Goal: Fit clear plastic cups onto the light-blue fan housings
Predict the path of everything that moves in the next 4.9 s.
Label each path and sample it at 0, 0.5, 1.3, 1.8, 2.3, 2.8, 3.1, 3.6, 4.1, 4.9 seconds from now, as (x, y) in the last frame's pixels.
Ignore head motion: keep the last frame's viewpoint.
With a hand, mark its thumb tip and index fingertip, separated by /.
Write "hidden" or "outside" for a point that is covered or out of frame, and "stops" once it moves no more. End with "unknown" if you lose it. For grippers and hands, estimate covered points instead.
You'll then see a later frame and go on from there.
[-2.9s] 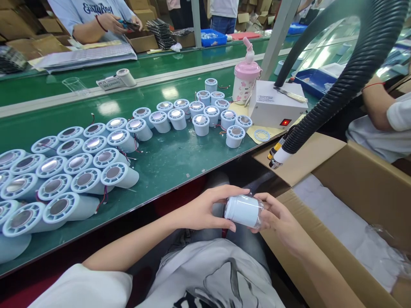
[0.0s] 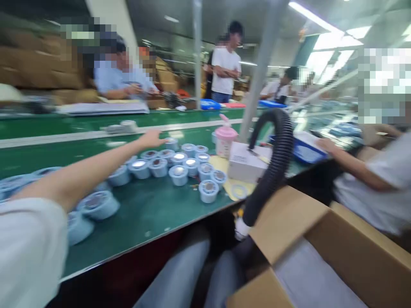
light-blue fan housing: hidden (96, 213) (165, 285) (189, 282) (193, 281) (192, 286) (192, 303) (192, 303) outside outside
clear plastic cup: hidden hidden (203, 267) (205, 298) (211, 286) (209, 291) (197, 305) (196, 305) outside outside

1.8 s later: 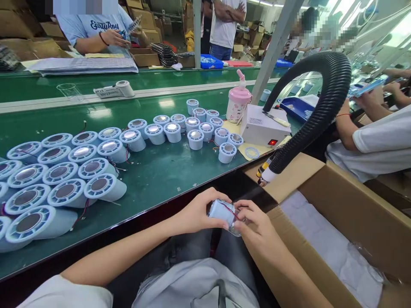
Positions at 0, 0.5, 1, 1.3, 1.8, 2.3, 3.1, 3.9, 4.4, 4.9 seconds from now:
light-blue fan housing: (222, 213) (223, 214) (223, 217) (226, 225) (228, 224) (229, 229) (231, 237) stops
clear plastic cup: (236, 222) (238, 215) (237, 218) (231, 226) (232, 225) (233, 230) (236, 238) stops
left hand: (231, 230)/(232, 205) (230, 234)/(230, 206) (227, 239)/(230, 208) (223, 247)/(237, 214) (227, 246)/(237, 208) (226, 248)/(236, 210) (224, 267)/(242, 218) (224, 266)/(242, 218) (225, 266)/(241, 222) (231, 259)/(240, 215)
right hand: (233, 221)/(235, 230) (230, 223)/(229, 226) (235, 224)/(232, 229) (242, 221)/(244, 229) (238, 244)/(237, 222) (239, 252)/(240, 228) (244, 248)/(242, 225) (248, 220)/(240, 236) (245, 217)/(233, 254) (246, 251)/(240, 242)

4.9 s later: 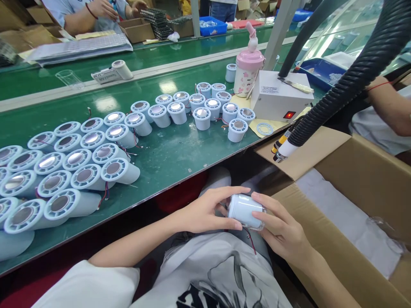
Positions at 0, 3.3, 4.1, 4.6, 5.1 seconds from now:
light-blue fan housing: (119, 172) (139, 185) (226, 208) (236, 197) (245, 199)
clear plastic cup: hidden hidden (248, 184) (246, 199) (249, 202)
left hand: (245, 231)/(252, 191) (148, 194)/(150, 174) (235, 189)/(236, 198) (243, 218)/(243, 187) (247, 212)/(250, 185)

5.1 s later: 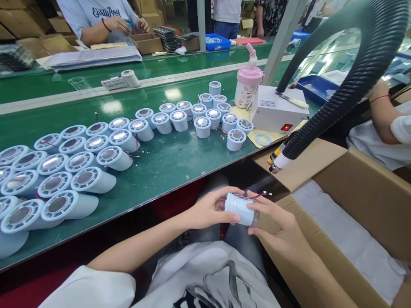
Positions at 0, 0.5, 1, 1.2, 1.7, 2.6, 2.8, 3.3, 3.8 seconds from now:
light-blue fan housing: (240, 209) (240, 216) (242, 212) (254, 191) (262, 176) (256, 212) (255, 215) (253, 221) (250, 223)
clear plastic cup: (245, 211) (246, 218) (247, 214) (258, 194) (266, 180) (262, 215) (261, 218) (259, 224) (256, 225)
left hand: (241, 222)/(246, 194) (241, 241)/(252, 199) (240, 236)/(248, 191) (255, 200)/(255, 174) (268, 177)/(265, 165) (250, 235)/(268, 196) (246, 242)/(267, 200) (242, 251)/(265, 207) (241, 251)/(264, 207)
right hand: (249, 227)/(247, 206) (252, 234)/(253, 209) (257, 217)/(253, 202) (268, 199)/(265, 190) (275, 184)/(270, 179) (266, 231)/(270, 206) (269, 230)/(267, 206) (273, 209)/(263, 219) (263, 203)/(252, 235)

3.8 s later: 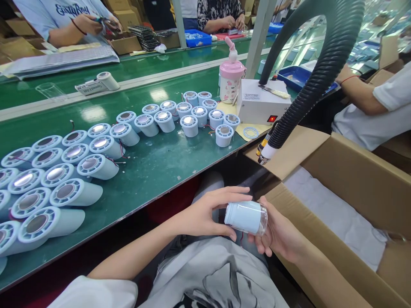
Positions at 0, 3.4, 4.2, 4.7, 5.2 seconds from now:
light-blue fan housing: (98, 167) (170, 189) (223, 204) (229, 203) (233, 210)
clear plastic cup: hidden (251, 208) (233, 204) (235, 204) (239, 211)
left hand: (236, 245)/(254, 199) (174, 181)/(178, 182) (232, 227)/(234, 193) (232, 221)/(234, 185) (234, 234)/(240, 190)
right hand: (255, 196)/(247, 229) (247, 217)/(237, 201) (238, 200)/(243, 212) (244, 219)/(239, 202) (249, 221)/(243, 200)

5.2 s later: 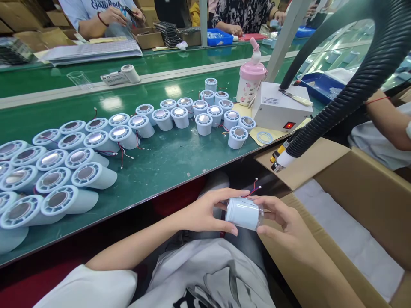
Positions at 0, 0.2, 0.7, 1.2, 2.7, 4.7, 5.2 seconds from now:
light-blue fan housing: (242, 213) (243, 213) (264, 180) (261, 176) (248, 220) (175, 74) (180, 89)
clear plastic cup: (247, 215) (248, 214) (266, 185) (263, 181) (253, 223) (177, 80) (182, 93)
left hand: (240, 237)/(251, 194) (239, 237)/(250, 191) (274, 179)/(272, 168) (269, 178)/(267, 166) (237, 249)/(259, 202) (184, 80)/(179, 70) (196, 106)/(190, 105)
right hand: (257, 226)/(253, 204) (258, 223)/(253, 202) (276, 190)/(274, 184) (272, 186)/(270, 179) (267, 207)/(255, 215) unknown

